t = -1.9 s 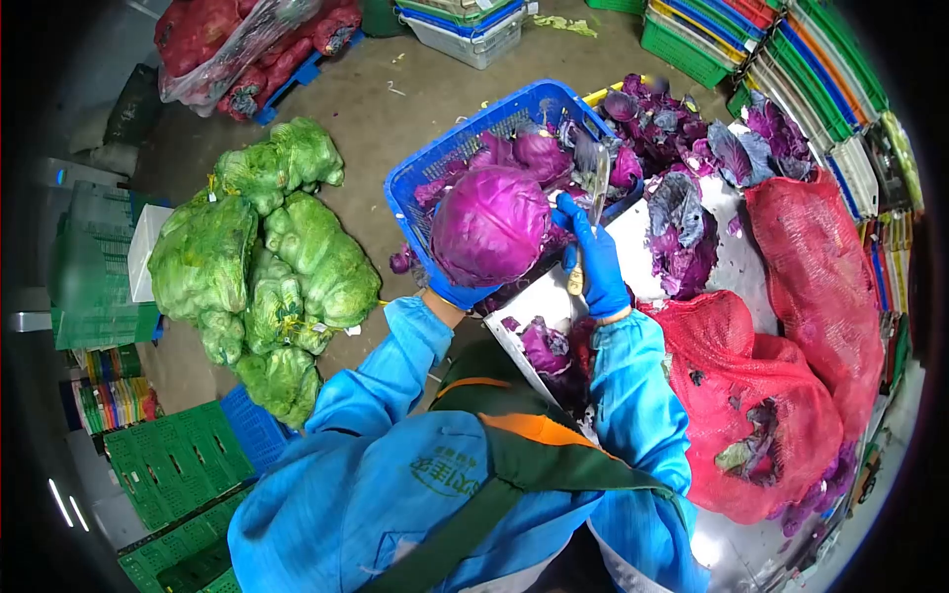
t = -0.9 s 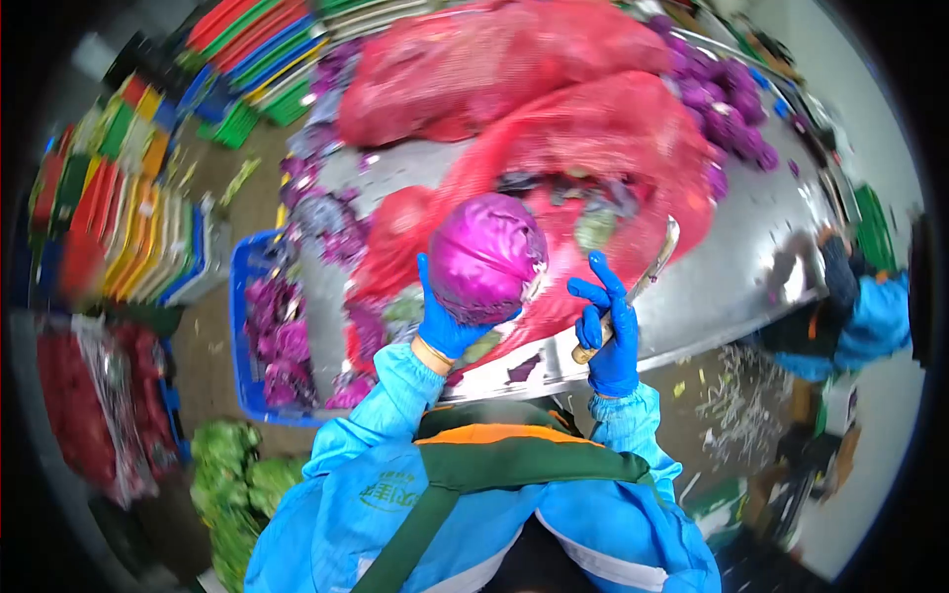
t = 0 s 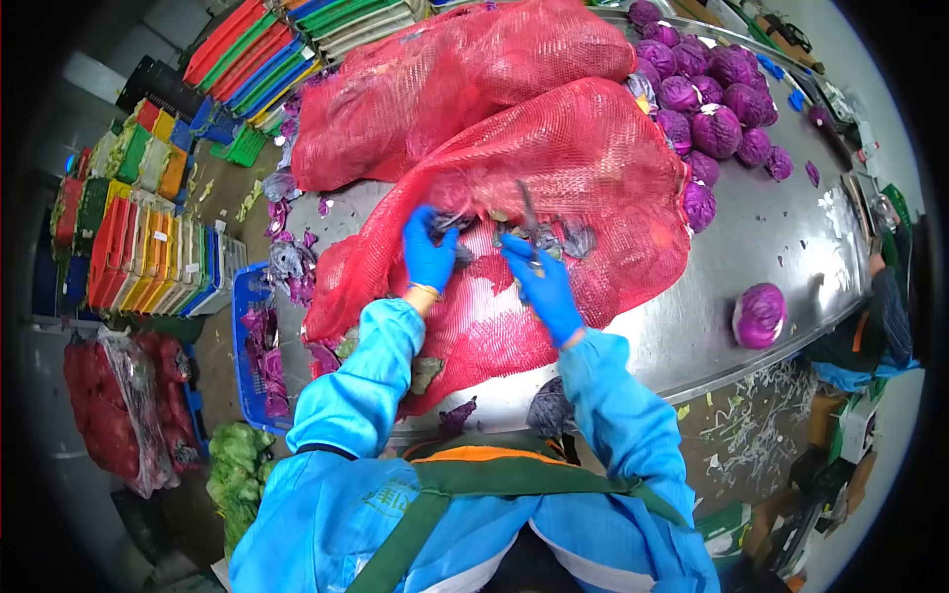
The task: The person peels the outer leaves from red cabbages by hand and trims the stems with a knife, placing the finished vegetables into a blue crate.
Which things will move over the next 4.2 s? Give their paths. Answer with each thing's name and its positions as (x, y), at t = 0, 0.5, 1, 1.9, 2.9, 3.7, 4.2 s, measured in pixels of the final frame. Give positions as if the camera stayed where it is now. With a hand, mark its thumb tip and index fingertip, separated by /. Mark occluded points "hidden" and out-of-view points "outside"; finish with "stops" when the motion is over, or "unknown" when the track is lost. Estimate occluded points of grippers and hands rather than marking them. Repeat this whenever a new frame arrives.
curved knife with a wooden handle: (531, 230) (469, 313) (401, 402) (304, 384) (307, 341) (250, 331) (286, 389)
red cabbage: (457, 225) (451, 232) (334, 387) (296, 393) (293, 389) (283, 397) (291, 394)
open red mesh sack: (512, 237) (537, 222) (466, 257) stops
left hand: (457, 231)/(431, 208) (449, 216)/(441, 197) (315, 403)/(303, 363) (280, 380)/(280, 372) (275, 394)/(275, 377) (289, 411)/(256, 392) (285, 399)/(276, 381)
right hand: (511, 260)/(508, 243) (480, 228)/(480, 217) (391, 404)/(384, 371) (314, 394)/(314, 388) (318, 355)/(320, 343) (249, 344)/(254, 326) (296, 398)/(288, 370)

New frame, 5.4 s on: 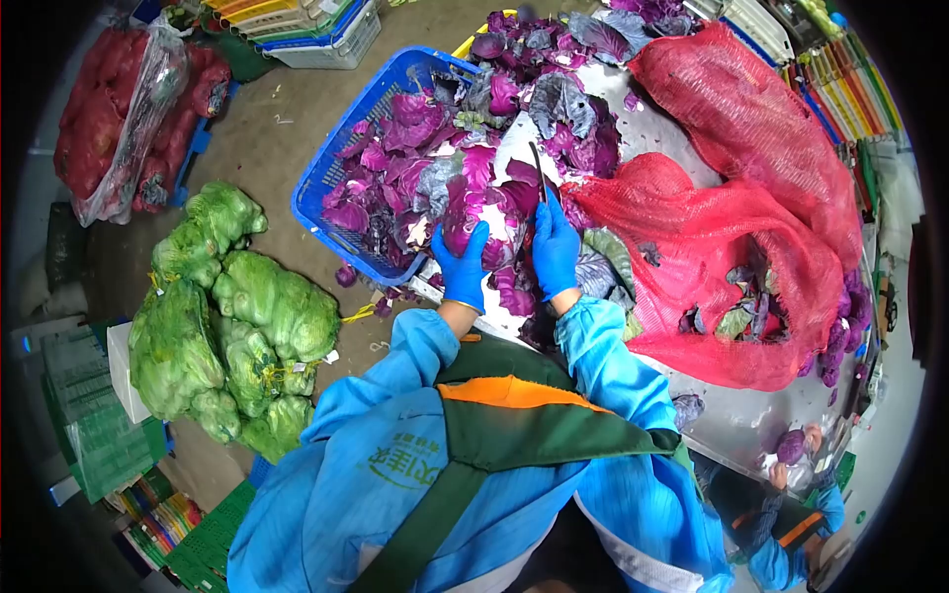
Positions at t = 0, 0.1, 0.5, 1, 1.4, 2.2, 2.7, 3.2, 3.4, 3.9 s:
curved knife with a wooden handle: (541, 181) (560, 180) (505, 230) (526, 179) (544, 172) (500, 213) (528, 178) (532, 187) (513, 209) (567, 188)
red cabbage: (483, 227) (481, 230) (477, 230) (485, 232) (483, 234) (488, 233) (483, 250) (480, 250) (479, 250) (462, 239)
left hand: (481, 228)/(445, 222) (482, 235)/(446, 223) (481, 240)/(446, 223) (493, 244)/(451, 228) (485, 252)/(446, 186) (501, 263)/(470, 192) (490, 292)/(473, 217) (482, 295)/(470, 218) (481, 285)/(462, 215) (445, 214)/(433, 207)
right hand: (542, 205)/(543, 192) (558, 198)/(558, 190) (509, 243)/(521, 201) (531, 201)/(536, 194) (528, 196)/(534, 194) (509, 235)/(520, 196) (504, 203)/(529, 152) (506, 211)/(514, 207) (503, 240)/(510, 239) (550, 208)/(551, 207)

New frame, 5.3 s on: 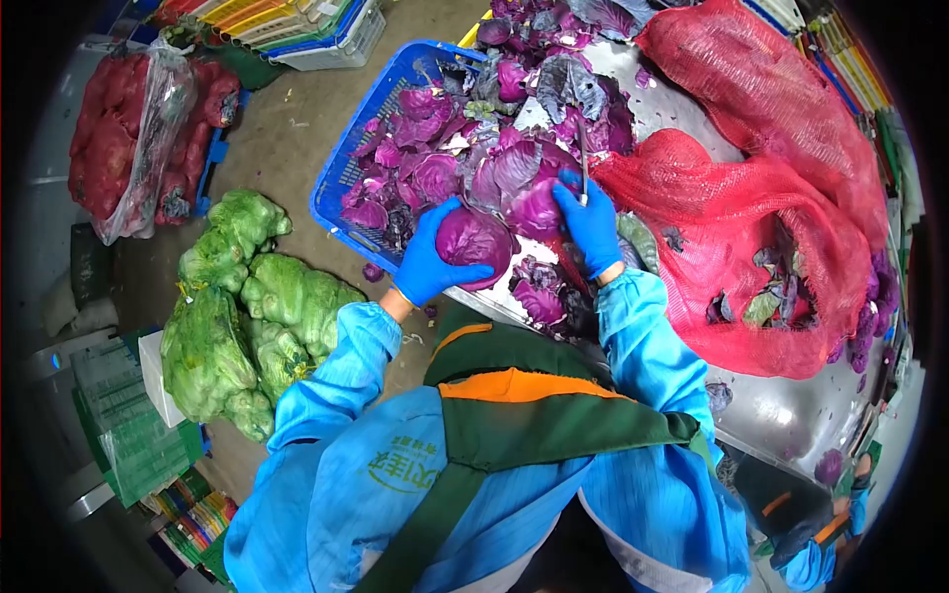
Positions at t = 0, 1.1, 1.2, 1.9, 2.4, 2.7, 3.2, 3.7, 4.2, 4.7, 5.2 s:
curved knife with a wooden handle: (583, 163) (472, 144) (472, 149) (535, 154) (526, 217) (604, 181) (573, 230) (689, 334) (765, 432) (806, 382) (776, 312)
red cabbage: (473, 246) (436, 211) (443, 216) (496, 240) (499, 249) (492, 240) (479, 224) (694, 300) (798, 412) (862, 382) (862, 382)
red cabbage: hidden hidden hidden hidden hidden hidden hidden hidden hidden (801, 273) (779, 265)
left hand: (486, 271)/(458, 203) (379, 199)/(445, 175) (385, 201)/(450, 183) (455, 220)/(513, 209) (453, 217)/(508, 220) (436, 219)/(494, 216) (398, 219)/(460, 191) (691, 310)/(705, 227) (769, 266)/(780, 225) (813, 281)/(799, 252) (783, 245)/(770, 218)
right hand: (553, 195)/(560, 190) (462, 213)/(458, 144) (468, 215)/(456, 164) (517, 207)/(512, 168) (524, 259)/(519, 206) (577, 210)/(564, 188) (545, 232)/(545, 202) (704, 329)/(684, 300) (797, 435)/(788, 423) (818, 362)/(816, 348) (788, 289)/(793, 281)

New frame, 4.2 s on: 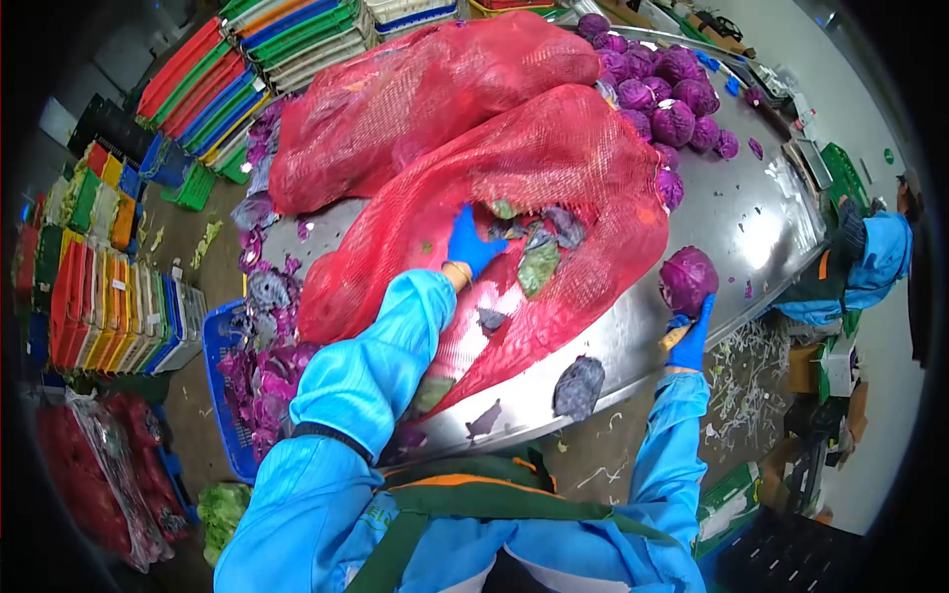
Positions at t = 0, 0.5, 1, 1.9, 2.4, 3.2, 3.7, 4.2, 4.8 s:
curved knife with a wooden handle: (675, 335) (629, 274) (527, 270) (298, 384) (327, 409) (342, 376) (279, 374) (264, 408) (293, 353)
red cabbage: (688, 280) (714, 171) (714, 171) (714, 171) (714, 171) (714, 171) hidden hidden hidden
red cabbage: hidden (527, 205) (482, 238) (283, 432) (291, 412) (295, 396) (284, 430) (278, 438) (283, 440)
left hand: (502, 236)/(472, 199) (538, 198)/(512, 192) (455, 228)/(446, 214) (299, 447)/(266, 413) (310, 415)/(266, 394) (306, 399)/(274, 380) (288, 430)/(257, 436) (276, 441)/(255, 429) (276, 443)/(265, 446)
right hand: (710, 297)/(692, 299) (620, 244)/(609, 235) (508, 245)/(521, 224) (321, 420)/(305, 381) (335, 432)/(335, 416) (348, 393)/(349, 380) (290, 393)/(277, 373) (270, 418)/(252, 396) (299, 370)/(302, 359)

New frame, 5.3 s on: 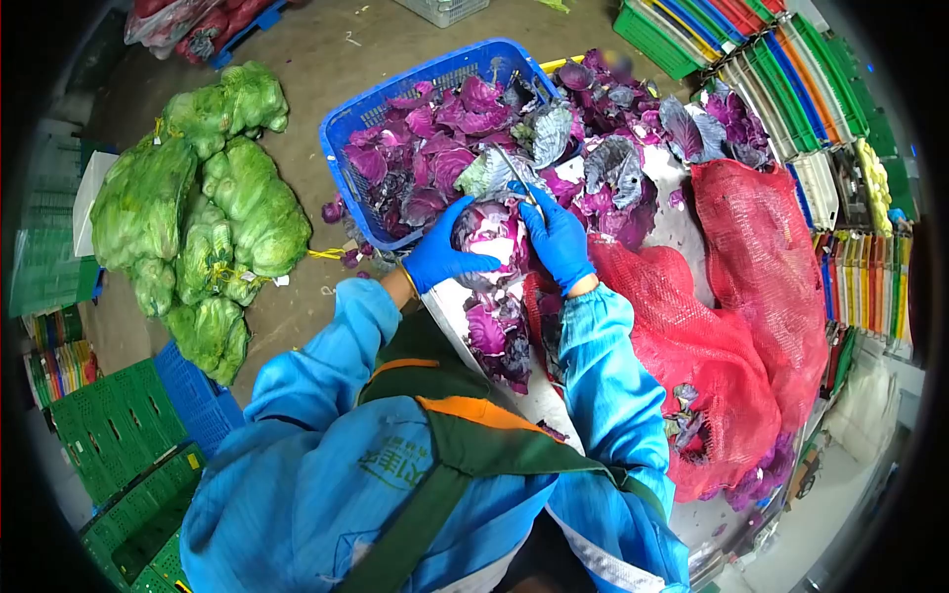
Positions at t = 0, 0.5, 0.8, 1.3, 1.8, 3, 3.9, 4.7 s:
curved knife with a wooden handle: (522, 184) (480, 231) (465, 200) (539, 276) (517, 255) (535, 228) (527, 241) (543, 249)
red cabbage: (489, 245) (476, 248) (477, 240) (489, 261) (498, 271) (507, 277) (511, 269) (508, 293)
left hand: (488, 260)/(471, 193) (485, 260)/(452, 209) (482, 246)/(451, 205) (496, 267)/(498, 206) (506, 302)/(485, 219) (506, 310)/(498, 221) (527, 298)/(493, 223) (490, 335)/(513, 253)
right hand: (524, 208)/(525, 187) (499, 244)/(491, 193) (479, 206)/(478, 184) (526, 292)/(528, 282) (517, 286)/(540, 247) (540, 257)/(543, 236) (538, 267)/(541, 228) (541, 284)/(544, 245)

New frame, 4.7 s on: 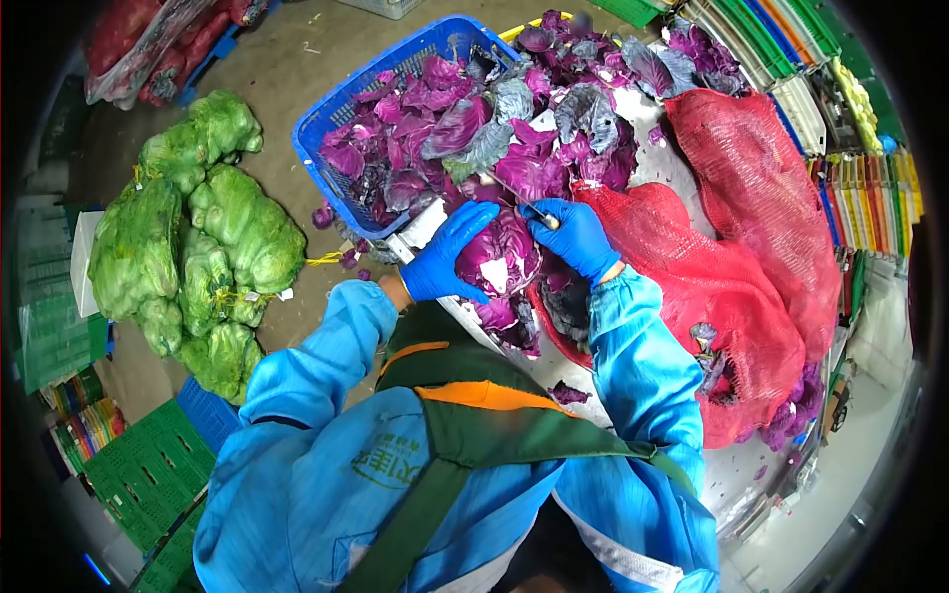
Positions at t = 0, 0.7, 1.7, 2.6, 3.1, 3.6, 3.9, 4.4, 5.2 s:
curved knife with a wooden handle: (525, 203) (517, 205) (522, 191) (539, 172) (524, 224) (571, 183) (524, 209) (550, 174) (514, 213)
red cabbage: (497, 252) hidden (496, 252) (483, 225) (501, 222) (477, 244) (472, 239) (487, 249) (482, 244)
right hand: (529, 238)/(525, 199) (532, 231)/(522, 211) (529, 227)/(531, 210) (526, 196)/(534, 174) (521, 244)/(548, 204) (561, 195)/(570, 188) (510, 231)/(524, 193) (542, 193)/(551, 180) (508, 246)/(511, 233)

